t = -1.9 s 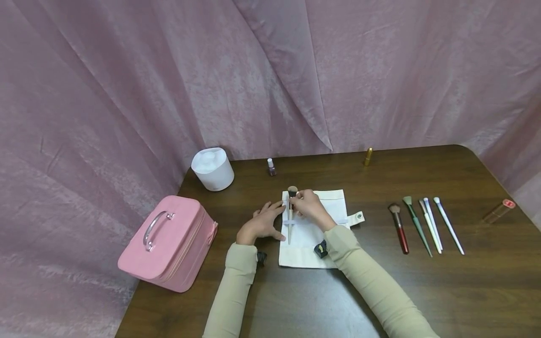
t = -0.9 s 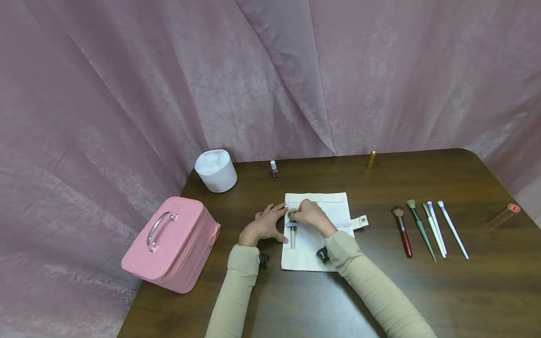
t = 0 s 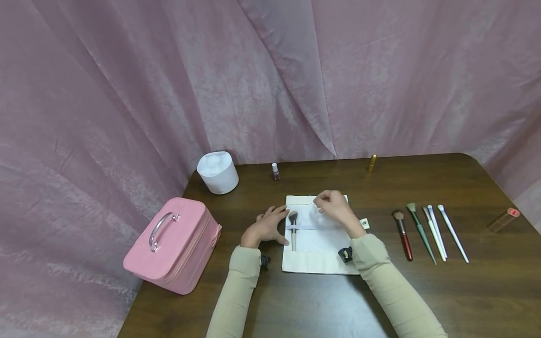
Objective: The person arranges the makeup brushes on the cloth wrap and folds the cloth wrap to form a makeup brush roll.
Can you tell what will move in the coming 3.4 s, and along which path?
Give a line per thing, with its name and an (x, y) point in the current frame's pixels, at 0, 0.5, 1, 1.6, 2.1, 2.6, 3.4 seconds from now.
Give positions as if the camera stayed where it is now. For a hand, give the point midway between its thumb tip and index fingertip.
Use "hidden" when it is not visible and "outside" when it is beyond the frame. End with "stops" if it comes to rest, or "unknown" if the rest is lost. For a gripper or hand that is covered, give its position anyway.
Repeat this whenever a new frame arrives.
red-handled powder brush: (403, 235) (403, 235) (403, 235) (402, 234) (397, 227) (383, 205) (349, 187)
right hand: (313, 200) (347, 196) (379, 204) (398, 227) (391, 220) (380, 194) (349, 180)

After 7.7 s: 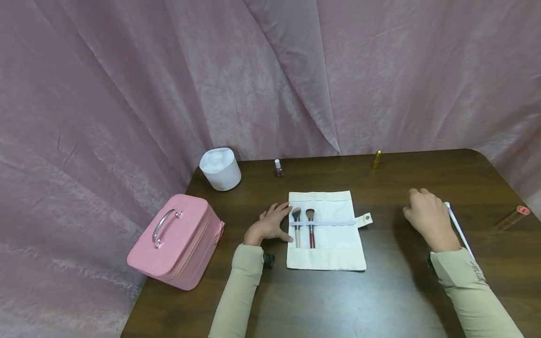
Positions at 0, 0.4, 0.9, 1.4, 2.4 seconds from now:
green makeup brush: hidden hidden (414, 209) (397, 216) (353, 187)
right hand: (405, 206) (413, 214) (416, 217) (389, 205) (354, 177)

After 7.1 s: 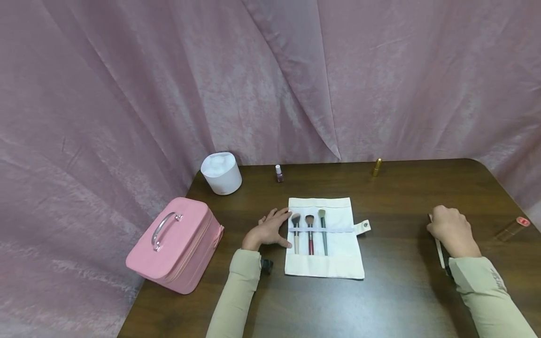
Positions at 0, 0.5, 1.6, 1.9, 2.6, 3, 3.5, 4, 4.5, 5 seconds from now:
thin cream eye brush: (438, 242) (423, 229) (362, 185) (344, 195) (333, 212) (331, 223) (331, 231) stops
right hand: (431, 226) (414, 212) (361, 177) (345, 184) (330, 202) (326, 211) (327, 218) (328, 220) (344, 200) (390, 202)

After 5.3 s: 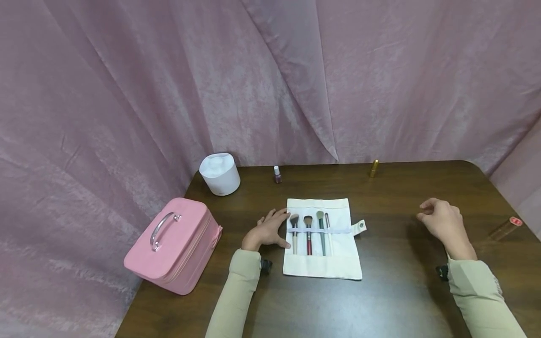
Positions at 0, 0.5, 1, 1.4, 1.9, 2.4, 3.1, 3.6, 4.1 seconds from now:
thin pale lavender eye brush: (445, 239) (445, 239) (446, 243) (432, 238) (394, 215) (361, 200) (341, 213) (341, 206) (340, 222)
right hand: (415, 211) (435, 224) (438, 226) (424, 224) (387, 201) (360, 189) (337, 199) (339, 193) (335, 207)

